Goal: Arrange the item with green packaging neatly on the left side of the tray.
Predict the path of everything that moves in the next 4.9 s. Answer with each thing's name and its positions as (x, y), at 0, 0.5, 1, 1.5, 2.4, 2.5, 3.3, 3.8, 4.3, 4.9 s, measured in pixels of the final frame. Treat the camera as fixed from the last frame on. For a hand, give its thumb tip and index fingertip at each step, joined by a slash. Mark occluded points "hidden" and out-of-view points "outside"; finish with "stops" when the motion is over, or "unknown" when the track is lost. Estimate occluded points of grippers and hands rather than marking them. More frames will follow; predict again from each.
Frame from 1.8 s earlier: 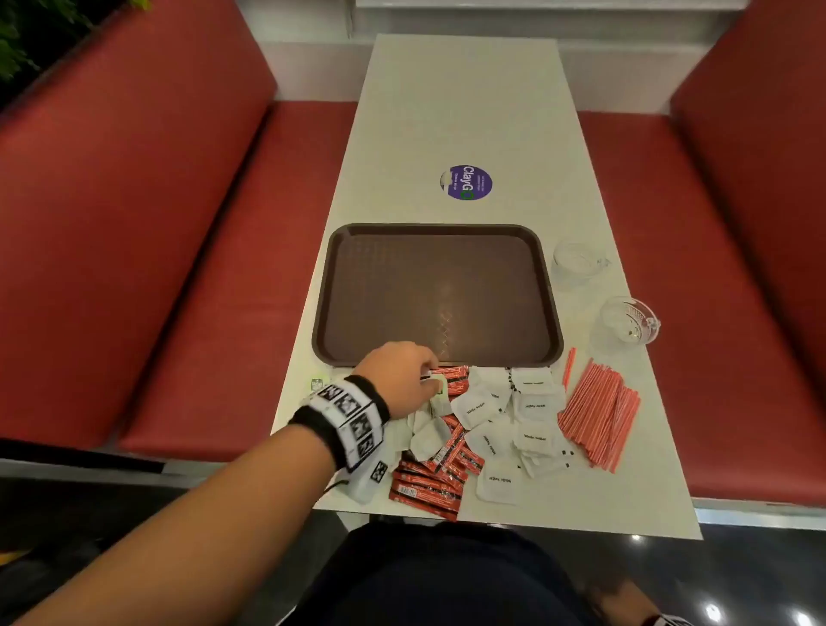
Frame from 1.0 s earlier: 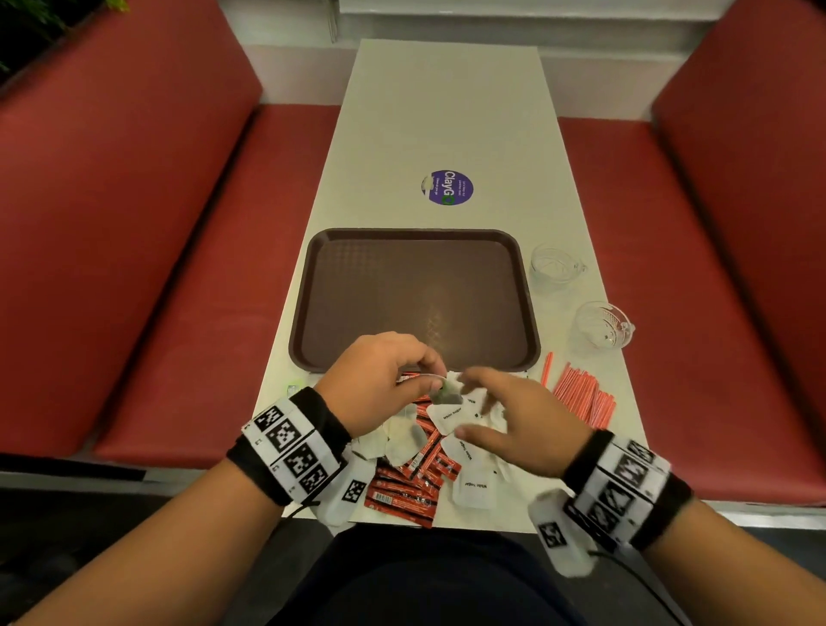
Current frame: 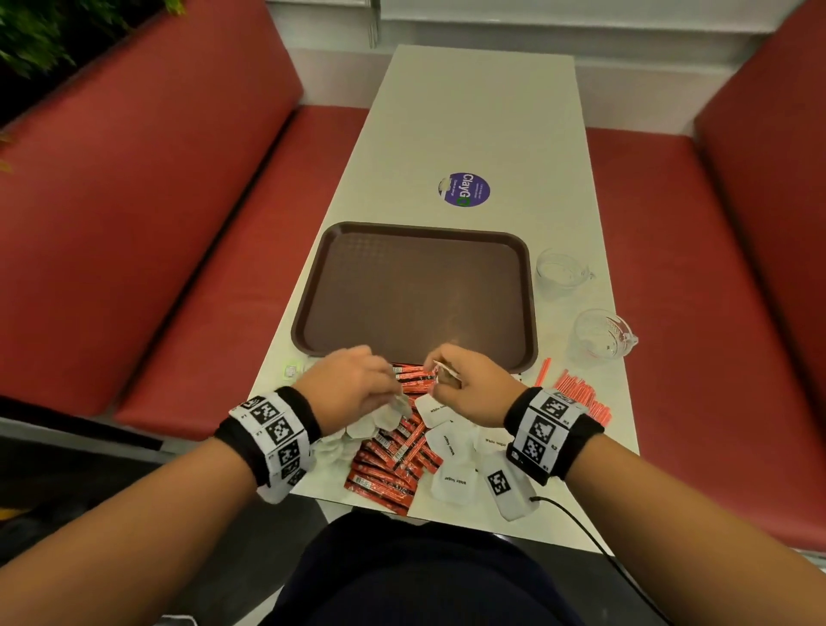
tea bag with green tag: hidden hidden hidden (365, 279) (340, 238) (344, 236) (315, 216) (315, 216) hidden hidden
tea bag with green tag: hidden hidden hidden hidden hidden hidden (395, 270) (352, 226) (342, 246) (347, 240)
tea bag with green tag: (447, 372) (426, 330) (432, 339) (412, 302) (426, 339) (427, 340) (408, 273) (401, 265) stops
left hand: (397, 398)/(400, 395) (394, 363)/(398, 355) (404, 403)/(403, 401) (379, 299)/(385, 289) (339, 246)/(335, 238) (346, 253)/(342, 247) (382, 266)/(387, 257) (344, 219)/(344, 220) (338, 237)/(336, 234) (358, 241)/(334, 240)
right hand: (429, 384)/(426, 371) (422, 335)/(417, 331) (426, 352)/(412, 346) (383, 305)/(389, 309) (415, 362)/(427, 354) (415, 365)/(428, 357) (384, 280)/(392, 280) (393, 273)/(399, 266) (404, 277)/(402, 276) (394, 273)/(396, 273)

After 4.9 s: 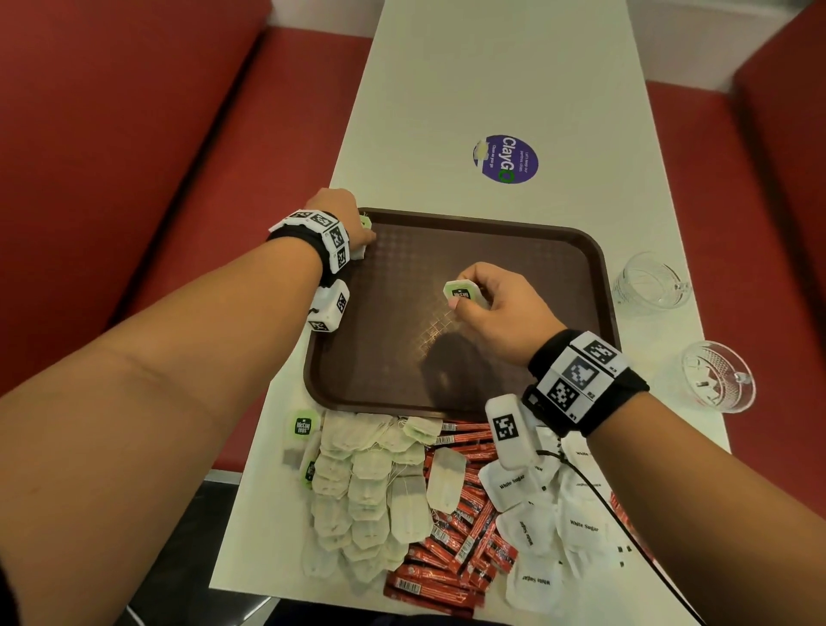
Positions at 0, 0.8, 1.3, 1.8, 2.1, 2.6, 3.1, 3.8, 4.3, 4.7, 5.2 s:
tea bag with green tag: (465, 293) (422, 283) (354, 250) (355, 247) (361, 245) (356, 247) (348, 252) hidden hidden hidden hidden
tea bag with green tag: (421, 428) (421, 428) (421, 428) (415, 423) (416, 418) (420, 354) (401, 318) (386, 289) (343, 258) (348, 265) (354, 267)
tea bag with green tag: hidden hidden hidden hidden hidden (446, 342) (438, 319) (424, 293) (446, 263) (439, 282) (439, 280)
left hand: (377, 231)/(347, 231) (415, 269)/(415, 267) (349, 241)/(348, 241) (366, 228)/(346, 224) (375, 248)/(344, 239) (433, 295)/(419, 289) (400, 321)/(404, 311) (391, 281)/(388, 277) (352, 252)/(343, 243) (356, 253)/(336, 247) (371, 249)/(338, 239)
right hand: (449, 295)/(454, 297) (410, 297)/(420, 294) (421, 439)/(418, 401) (425, 427)/(421, 422) (424, 413)/(421, 417) (431, 349)/(435, 352) (438, 332)/(420, 334) (391, 299)/(391, 292) (436, 266)/(436, 266) (428, 283)/(428, 285) (429, 282)/(427, 284)

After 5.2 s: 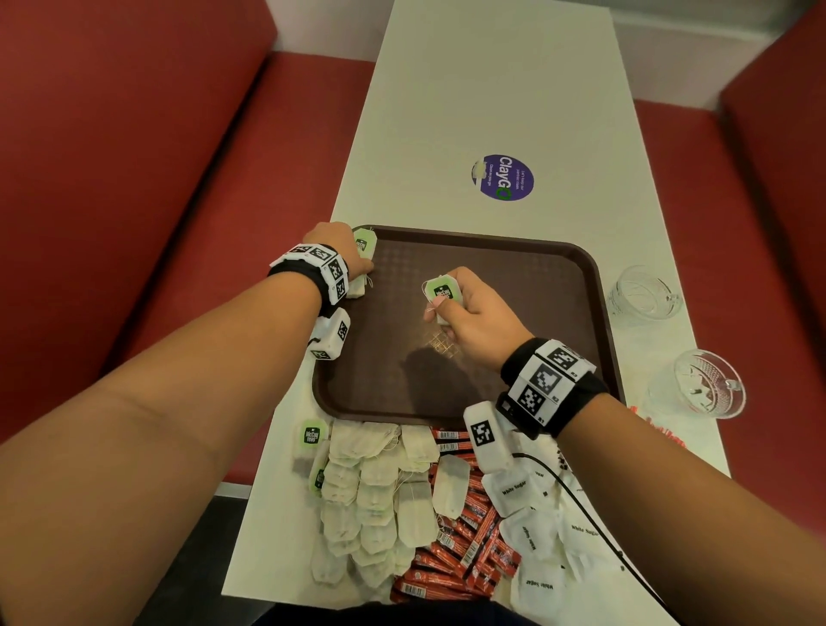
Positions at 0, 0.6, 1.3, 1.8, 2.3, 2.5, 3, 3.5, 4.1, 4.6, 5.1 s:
tea bag with green tag: (443, 294) (417, 320) (348, 293) (352, 290) (352, 295) (352, 295) hidden hidden hidden hidden hidden
tea bag with green tag: hidden (416, 449) (416, 449) (417, 438) (423, 412) (423, 388) (393, 349) (349, 291) stops
tea bag with green tag: (450, 487) (450, 487) (450, 487) (450, 487) (450, 487) (450, 487) (450, 487) (450, 487) (451, 481) (452, 418) (437, 399)
left hand: (376, 265)/(343, 256) (418, 304)/(416, 299) (352, 280)/(351, 273) (371, 270)/(342, 263) (374, 266)/(345, 258) (397, 254)/(377, 261) (391, 337)/(390, 335) (343, 277)/(340, 279) (358, 295)/(349, 290) (409, 377)/(406, 374) (352, 446)/(367, 431)
right hand: (432, 296)/(431, 298) (408, 313)/(414, 312) (429, 470)/(415, 441) (426, 436)/(426, 435) (419, 405)/(427, 404) (422, 378)/(426, 378) (415, 391)/(419, 363) (462, 473)/(427, 441) (458, 469)/(440, 458) (452, 414)/(445, 405) (414, 419)/(436, 405)

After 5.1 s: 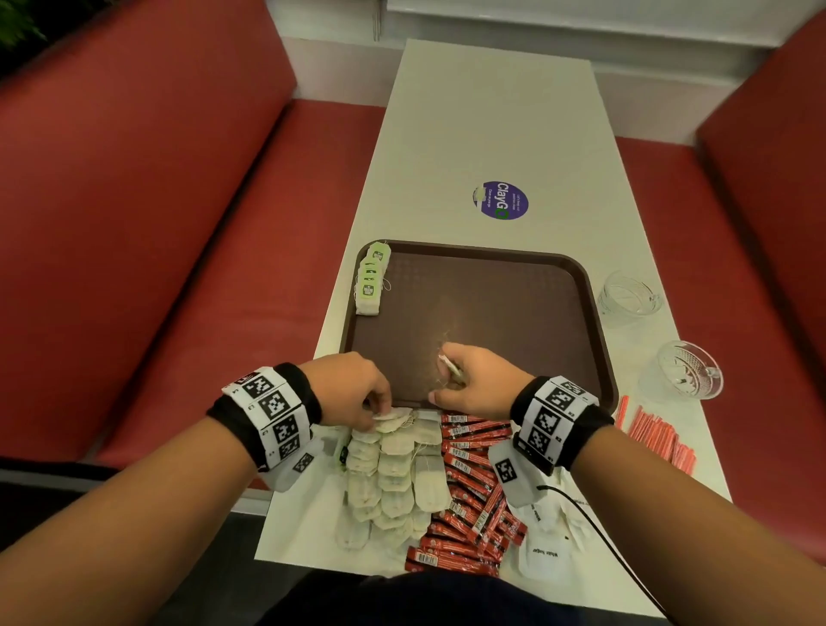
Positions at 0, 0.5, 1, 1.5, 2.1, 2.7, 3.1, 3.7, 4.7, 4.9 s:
tea bag with green tag: (390, 417) (389, 350) (364, 301) (369, 305) (376, 307) (376, 307) (370, 306) hidden hidden hidden
tea bag with green tag: (450, 369) (422, 349) (428, 326) (438, 326) (442, 331) (445, 329) (439, 339) (423, 336) (367, 312) (368, 314)
tea bag with green tag: hidden hidden hidden hidden hidden hidden hidden hidden (428, 438) (428, 417)
left hand: (374, 422)/(386, 412) (407, 350)/(404, 337) (364, 297)/(362, 294) (370, 294)/(354, 283) (391, 266)/(366, 265) (391, 246)/(363, 259) (376, 331)/(361, 305) (424, 312)/(417, 311) (365, 293)/(363, 288) (383, 294)/(364, 295)
right hand: (429, 397)/(448, 383) (398, 364)/(397, 361) (422, 336)/(427, 332) (426, 333)/(427, 335) (431, 332)/(434, 328) (434, 330)/(435, 325) (429, 339)/(430, 333) (414, 336)/(419, 339) (430, 436)/(424, 431) (426, 413)/(428, 414)

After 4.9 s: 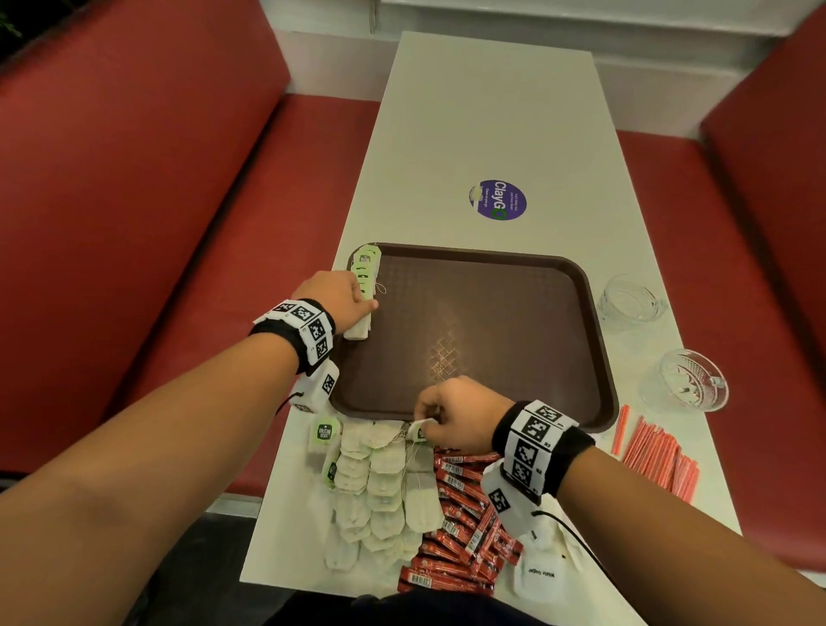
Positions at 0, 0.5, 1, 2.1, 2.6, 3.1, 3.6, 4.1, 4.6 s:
tea bag with green tag: hidden (381, 434) (389, 433) (352, 345) (358, 333) (358, 336) hidden hidden hidden
tea bag with green tag: (419, 431) (429, 403) (442, 396) (441, 363) (440, 374) (423, 366) (412, 360) (352, 351) (355, 342)
left hand: (374, 301)/(355, 302) (392, 328)/(378, 323) (377, 434)/(382, 427) (351, 328)/(353, 327) (368, 306)/(355, 294) (399, 294)/(379, 295) (412, 352)/(409, 351) (353, 339)/(353, 336) (360, 318)/(351, 310)
right hand: (418, 427)/(419, 428) (426, 402)/(435, 407) (424, 407)/(433, 394) (438, 373)/(445, 368) (429, 377)/(440, 378) (416, 367)/(421, 367) (403, 371)/(416, 371) (378, 430)/(391, 411) (386, 432)/(387, 436)

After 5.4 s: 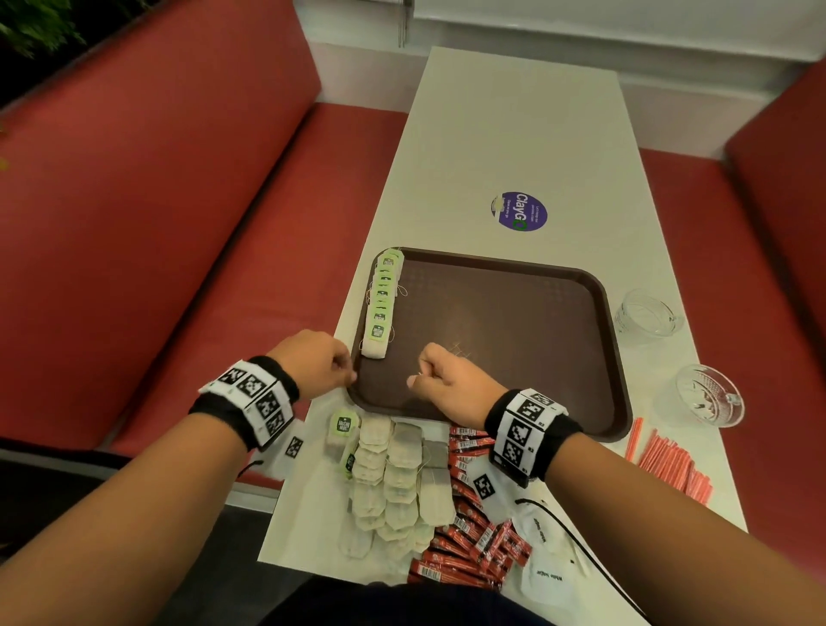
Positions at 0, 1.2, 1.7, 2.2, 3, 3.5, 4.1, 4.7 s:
tea bag with green tag: (341, 432) (386, 353) (374, 349) (378, 349) hidden hidden hidden hidden
tea bag with green tag: hidden (429, 369) (435, 369) (434, 371) (434, 365) (375, 349) (376, 358) (377, 350)
tea bag with green tag: hidden (406, 448) (406, 448) (406, 448) (406, 448) (406, 448) (405, 443) (410, 414)
left hand: (356, 374)/(347, 376) (384, 343)/(385, 341) (377, 336)/(374, 329) (389, 348)/(367, 339) (434, 355)/(428, 352) (376, 331)/(375, 332) (389, 353)/(382, 340) (380, 369)/(381, 345)
right hand: (409, 379)/(428, 380) (407, 373)/(409, 361) (428, 370)/(436, 374) (427, 372)/(431, 374) (423, 359)/(433, 362) (409, 421)/(415, 397) (411, 445)/(408, 439) (417, 411)/(416, 411)

